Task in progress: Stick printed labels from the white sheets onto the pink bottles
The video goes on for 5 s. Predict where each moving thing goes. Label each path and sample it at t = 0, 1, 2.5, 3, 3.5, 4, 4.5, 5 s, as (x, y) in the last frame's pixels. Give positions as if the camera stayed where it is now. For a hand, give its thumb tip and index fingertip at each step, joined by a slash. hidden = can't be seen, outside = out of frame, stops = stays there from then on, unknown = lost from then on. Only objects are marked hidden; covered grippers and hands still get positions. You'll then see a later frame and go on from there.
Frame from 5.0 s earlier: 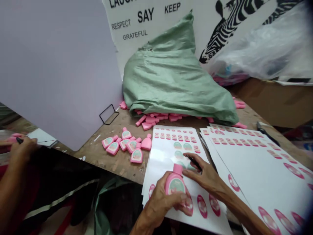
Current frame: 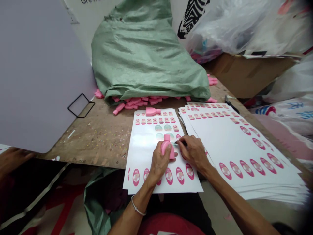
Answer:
black tweezers: (181, 143) (184, 143) (188, 150) (184, 152) (185, 151) (174, 144) (160, 109) (156, 144)
pink bottle: (152, 112) (152, 112) (152, 112) (152, 112) (152, 112) (152, 112) (152, 112) (145, 160)
pink bottle: (167, 148) (168, 147) (168, 151) (166, 152) (166, 152) (164, 155) (117, 142) (114, 141)
green printed label: (175, 146) (175, 146) (170, 151) (167, 153) (166, 152) (166, 156) (120, 142) (113, 141)
left hand: (172, 143)/(171, 143) (172, 143)/(170, 143) (156, 143)/(169, 143) (155, 143)/(168, 144) (170, 152)/(170, 146) (173, 164)/(170, 152) (116, 137)/(120, 142) (145, 150)/(150, 150)
right hand: (179, 143)/(180, 145) (179, 143)/(180, 144) (177, 149)/(174, 143) (174, 150)/(170, 146) (174, 149)/(171, 146) (163, 152)/(167, 131) (157, 113)/(158, 108) (156, 149)/(152, 146)

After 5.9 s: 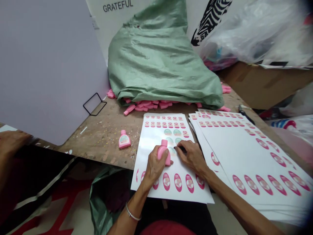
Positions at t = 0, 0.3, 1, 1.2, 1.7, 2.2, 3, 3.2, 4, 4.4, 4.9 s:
black tweezers: (181, 148) (182, 148) (192, 146) (187, 152) (183, 154) (182, 155) (173, 150) (171, 145) hidden hidden (185, 143)
pink bottle: (164, 154) (164, 155) (162, 153) (164, 155) (164, 156) (164, 155) (166, 157) (163, 164) (130, 149) stops
pink bottle: (129, 110) (129, 110) (129, 110) (129, 110) (129, 110) (129, 110) (129, 110) (129, 110) (124, 109) (146, 134) (159, 158)
green printed label: (172, 151) (172, 151) (177, 144) (170, 154) (166, 156) (165, 156) (166, 158) (163, 165) (130, 150) stops
left hand: (169, 149)/(167, 150) (168, 149)/(167, 150) (160, 145)/(164, 147) (155, 145)/(167, 147) (154, 146)/(168, 147) (167, 151)/(169, 148) unknown
right hand: (177, 148)/(177, 149) (177, 148)/(178, 148) (182, 143)/(183, 142) (176, 150)/(174, 145) (172, 152)/(170, 151) (171, 152)/(169, 150) (163, 164)/(167, 137) (159, 152)/(163, 135) (130, 110)/(129, 111) (148, 133)/(156, 140) (177, 142)/(177, 141)

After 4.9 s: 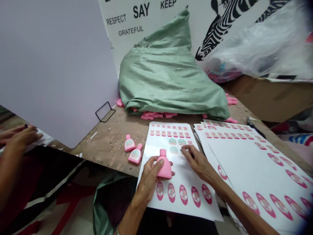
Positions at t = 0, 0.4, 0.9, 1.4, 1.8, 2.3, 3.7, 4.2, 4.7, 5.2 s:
black tweezers: (190, 153) (184, 148) (185, 150) (184, 150) (184, 148) (190, 148) (179, 153) (178, 152) (170, 137) (179, 140)
pink bottle: (164, 166) (167, 152) (168, 152) (167, 152) (166, 151) (165, 150) (165, 153) (166, 154) (149, 159) (133, 143)
green printed label: (174, 151) (174, 151) (174, 151) (174, 150) (175, 148) (177, 145) (166, 154) (167, 155) (148, 159) (135, 144)
left hand: (163, 159)/(165, 160) (174, 148)/(170, 149) (174, 148)/(171, 148) (173, 147)/(170, 148) (170, 146)/(169, 148) (169, 146)/(167, 146) (162, 148)/(168, 147) (173, 157)/(171, 151) (152, 157)/(154, 155) (132, 146)/(130, 139)
right hand: (182, 151)/(181, 151) (182, 148)/(182, 148) (182, 148)/(182, 150) (180, 149)/(182, 150) (180, 148)/(183, 148) (182, 145)/(186, 147) (171, 153)/(169, 150) (170, 151)/(177, 141) (161, 141)/(164, 132) (171, 117)/(173, 114)

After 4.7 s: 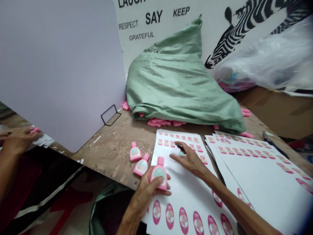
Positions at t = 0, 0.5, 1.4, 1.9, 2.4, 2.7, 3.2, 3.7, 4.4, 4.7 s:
black tweezers: (181, 149) (192, 154) (213, 163) (210, 166) (211, 166) (216, 166) (214, 167) (221, 177) (213, 180) (213, 180)
pink bottle: (159, 175) (139, 153) (140, 150) stops
pink bottle: hidden hidden (185, 173) (194, 169) (192, 169) (193, 169) (192, 168) (191, 175) (190, 176) (193, 177)
green printed label: (158, 176) (142, 154) (142, 151) stops
green printed label: hidden (198, 167) (198, 167) (198, 167) (198, 167) (199, 165) (198, 165) (198, 174) (191, 177) (192, 176)
left hand: (164, 174)/(165, 171) (139, 156)/(137, 147) (192, 167)/(188, 170) (204, 165)/(197, 166) (201, 165)/(196, 165) (201, 165)/(196, 165) (199, 164)/(195, 165) (182, 161)/(195, 169) (180, 162)/(195, 168) (203, 180)/(199, 172)
right hand: (172, 153)/(174, 143) (180, 125)/(182, 122) (210, 161)/(205, 160) (207, 166)/(207, 168) (207, 166)/(206, 167) (208, 164)/(207, 165) (203, 165)/(208, 167) (208, 174)/(201, 166) (198, 176)/(194, 171) (200, 175)/(195, 170)

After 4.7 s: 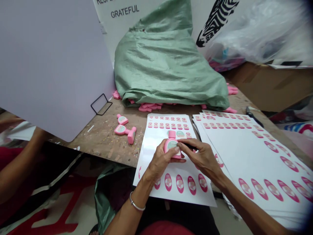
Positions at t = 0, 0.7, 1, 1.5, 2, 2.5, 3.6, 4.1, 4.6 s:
black tweezers: (190, 147) (178, 141) (168, 119) (173, 120) (179, 123) (186, 125) (180, 132) stops
pink bottle: (173, 147) (170, 153) (134, 148) (131, 144) (132, 140) (129, 145) stops
pink bottle: hidden hidden hidden hidden hidden (171, 133) (165, 135) stops
green printed label: (173, 147) (170, 155) (133, 147) (129, 143) stops
left hand: (180, 146)/(179, 142) (180, 163)/(177, 150) (133, 142)/(136, 147) (130, 140)/(129, 136) (136, 142)/(138, 137) (153, 138)/(155, 136) (171, 131)/(167, 133) (171, 131)/(167, 133) (168, 129)/(166, 133)
right hand: (179, 145)/(177, 142) (165, 146)/(167, 133) (162, 120)/(163, 118) (159, 109)/(161, 107) (155, 110)/(157, 107) (182, 132)/(179, 131) (178, 131)/(178, 132) (177, 131)/(178, 131) (175, 132)/(179, 133)

